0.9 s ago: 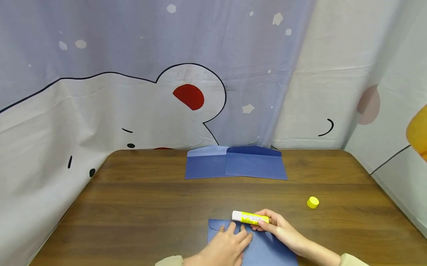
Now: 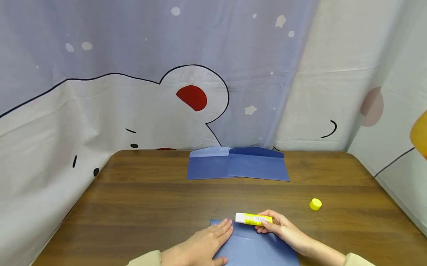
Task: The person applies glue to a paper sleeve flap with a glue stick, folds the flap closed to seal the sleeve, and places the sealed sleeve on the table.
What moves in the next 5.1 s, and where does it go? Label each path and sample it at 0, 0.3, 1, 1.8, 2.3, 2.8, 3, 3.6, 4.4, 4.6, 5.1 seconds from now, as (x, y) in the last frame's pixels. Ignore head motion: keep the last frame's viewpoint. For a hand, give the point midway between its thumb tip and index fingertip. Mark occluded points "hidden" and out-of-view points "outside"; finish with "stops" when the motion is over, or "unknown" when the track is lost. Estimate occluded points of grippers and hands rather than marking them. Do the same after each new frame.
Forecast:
yellow glue stick: (254, 219) (255, 219) (257, 219) (262, 217) (261, 218) (265, 223) (267, 221) (261, 218) (267, 205) (273, 201) (291, 198)
blue paper envelope: (254, 246) (254, 246) (253, 247) (254, 246) (254, 245) (254, 246) (253, 246) (255, 244) (252, 242) (242, 238) (212, 228)
left hand: (231, 241) (231, 240) (225, 241) (218, 233) (245, 243) (247, 247) (247, 245) (255, 250) (248, 245) (239, 242) (211, 229)
right hand: (257, 218) (257, 218) (261, 218) (265, 216) (263, 216) (269, 221) (270, 220) (264, 217) (271, 205) (279, 201) (295, 199)

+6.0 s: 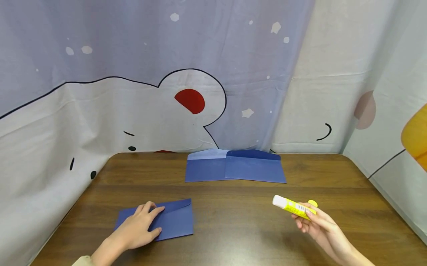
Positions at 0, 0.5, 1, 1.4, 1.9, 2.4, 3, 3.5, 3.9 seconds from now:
yellow glue stick: (294, 208) (291, 211) (292, 214) (293, 215) (299, 215) (304, 213) (301, 208) (297, 206) (294, 208)
blue paper envelope: (155, 222) (133, 213) (131, 213) (131, 213) (126, 211) stops
left hand: (164, 217) (161, 200) (168, 201) (167, 201) (163, 199) (165, 194) (205, 169) (225, 154) (229, 154)
right hand: (299, 209) (295, 212) (296, 214) (298, 215) (304, 214) (309, 212) (308, 212) (304, 209) (302, 211)

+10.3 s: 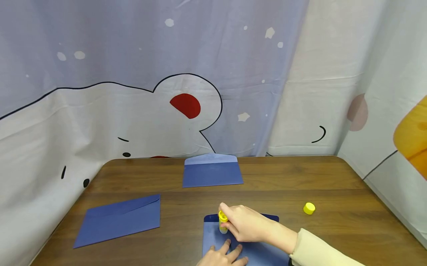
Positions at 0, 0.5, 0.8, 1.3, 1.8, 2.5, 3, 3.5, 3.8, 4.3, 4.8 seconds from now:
yellow glue stick: (223, 222) (219, 223) (244, 226) (268, 226) (279, 222) (228, 223) (238, 223) (232, 221) (213, 220) (213, 222) (232, 224)
right hand: (220, 219) (218, 221) (241, 224) (267, 224) (274, 220) (228, 222) (237, 222) (230, 219) (212, 218) (212, 221) (231, 222)

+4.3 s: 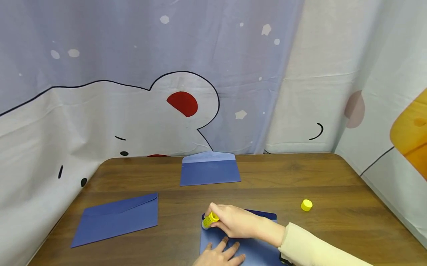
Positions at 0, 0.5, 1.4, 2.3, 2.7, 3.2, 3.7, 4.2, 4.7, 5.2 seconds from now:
yellow glue stick: (210, 220) (229, 222) (279, 220) (239, 219) (250, 224) (238, 220) (279, 221) (270, 220) (282, 219) (287, 222)
left hand: (242, 265) (243, 265) outside outside (243, 265) (242, 265) outside outside (242, 262) (238, 256)
right hand: (209, 219) (228, 220) (276, 217) (238, 217) (245, 222) (237, 218) (275, 219) (268, 218) (279, 217) (284, 220)

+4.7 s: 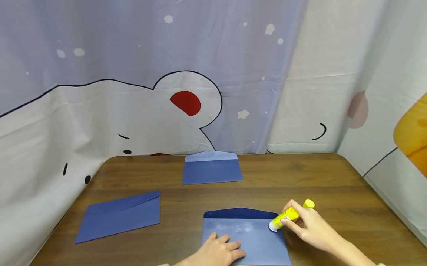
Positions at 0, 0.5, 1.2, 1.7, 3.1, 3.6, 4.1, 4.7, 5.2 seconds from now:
yellow glue stick: (284, 219) (288, 221) (289, 207) (284, 197) (249, 195) (245, 205) (246, 211) stops
left hand: (243, 261) (239, 255) (238, 219) (239, 225) (239, 237) (239, 241) (244, 240) (245, 242) (231, 239)
right hand: (280, 216) (285, 219) (292, 206) (287, 197) (253, 194) (246, 203) (248, 209) stops

